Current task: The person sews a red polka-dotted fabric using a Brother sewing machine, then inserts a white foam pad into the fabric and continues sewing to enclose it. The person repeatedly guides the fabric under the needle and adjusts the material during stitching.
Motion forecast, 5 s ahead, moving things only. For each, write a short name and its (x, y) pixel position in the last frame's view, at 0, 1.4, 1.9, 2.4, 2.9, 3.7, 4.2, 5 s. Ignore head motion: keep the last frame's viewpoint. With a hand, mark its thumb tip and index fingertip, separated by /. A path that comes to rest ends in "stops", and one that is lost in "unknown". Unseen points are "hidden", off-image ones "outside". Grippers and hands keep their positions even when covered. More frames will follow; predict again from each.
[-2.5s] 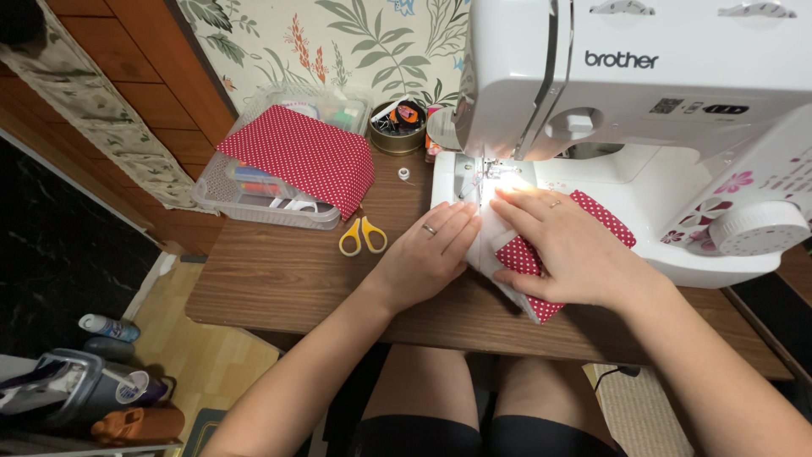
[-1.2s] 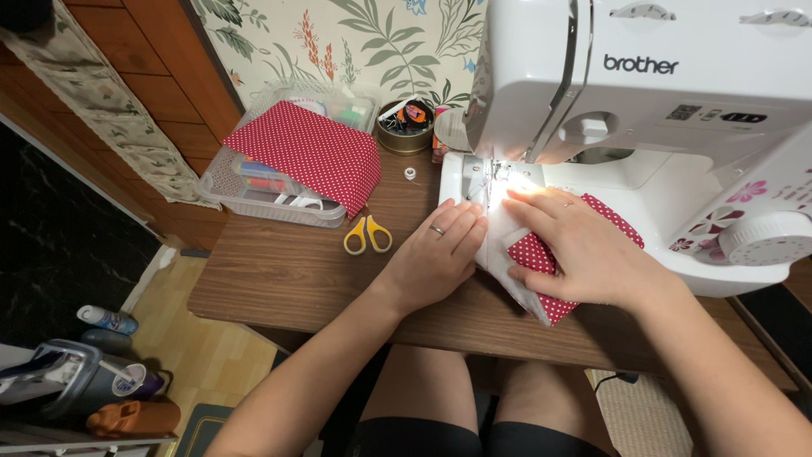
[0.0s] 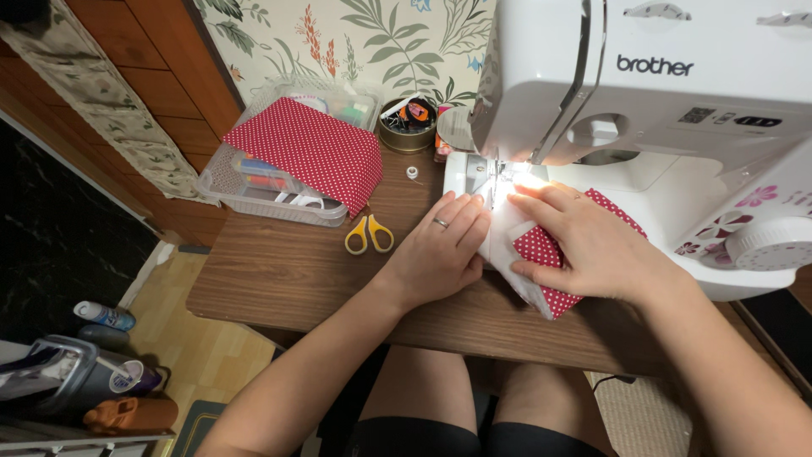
red polka-dot fabric with white padding: (552, 241) (551, 230) (556, 223) (554, 219) (550, 215) (546, 206) (544, 200) (541, 193)
right hand: (518, 269)/(517, 196) (535, 263)/(512, 212) (516, 282)/(520, 216) (522, 274)/(516, 216) (522, 267)/(516, 208) (520, 258)/(514, 200) (520, 251)/(517, 203) (532, 241)/(515, 199)

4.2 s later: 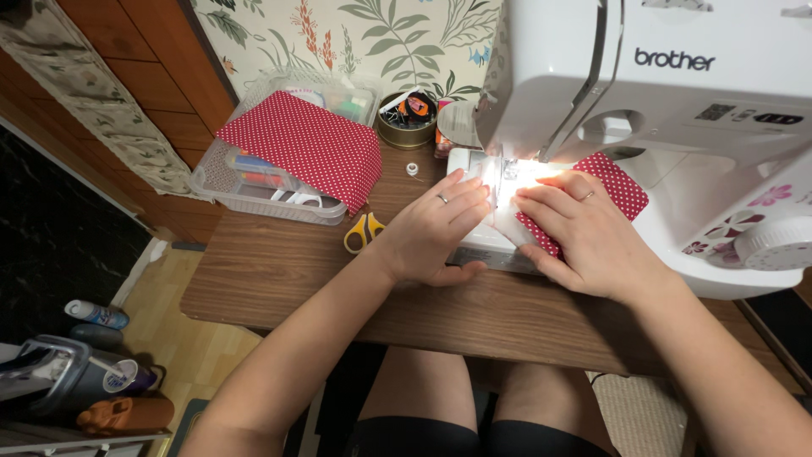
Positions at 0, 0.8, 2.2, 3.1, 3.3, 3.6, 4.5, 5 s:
red polka-dot fabric with white padding: (548, 197) (545, 190) (538, 181) (540, 174) (540, 174) (540, 171) stops
left hand: (481, 269)/(489, 207) (484, 260)/(487, 198) (489, 252)/(484, 184) (496, 240)/(487, 166) (496, 238)/(487, 166) (497, 235)/(486, 163) (498, 229)/(484, 159) (497, 224)/(481, 156)
right hand: (523, 250)/(520, 200) (536, 239)/(518, 196) (541, 222)/(523, 199) (538, 217)/(535, 198) (540, 215)/(535, 194) (543, 211)/(538, 193) (553, 198)/(562, 180) (556, 194)/(565, 172)

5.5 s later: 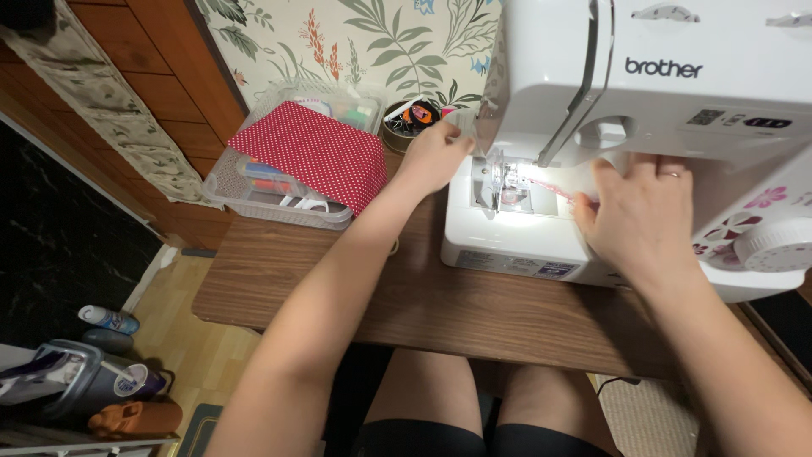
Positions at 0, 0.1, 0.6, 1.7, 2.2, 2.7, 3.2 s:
red polka-dot fabric with white padding: (546, 174) (544, 173) (545, 175) (465, 121) (439, 175) (435, 194) (482, 271)
red polka-dot fabric piece: (313, 152) (313, 152) (313, 152) (313, 152) (313, 152) (291, 160) (296, 190)
left hand: (469, 141)/(458, 139) (468, 131)/(459, 142) (469, 118)/(472, 119) (465, 104)/(470, 97) (445, 204)/(449, 182) (402, 143)/(388, 103) (411, 325)/(405, 296)
right hand: (579, 198)/(603, 174) (594, 197)/(615, 183) (595, 129)/(604, 121) (626, 123)/(614, 123) (458, 241)/(469, 188) (499, 271)/(485, 246) (579, 273)/(593, 242)

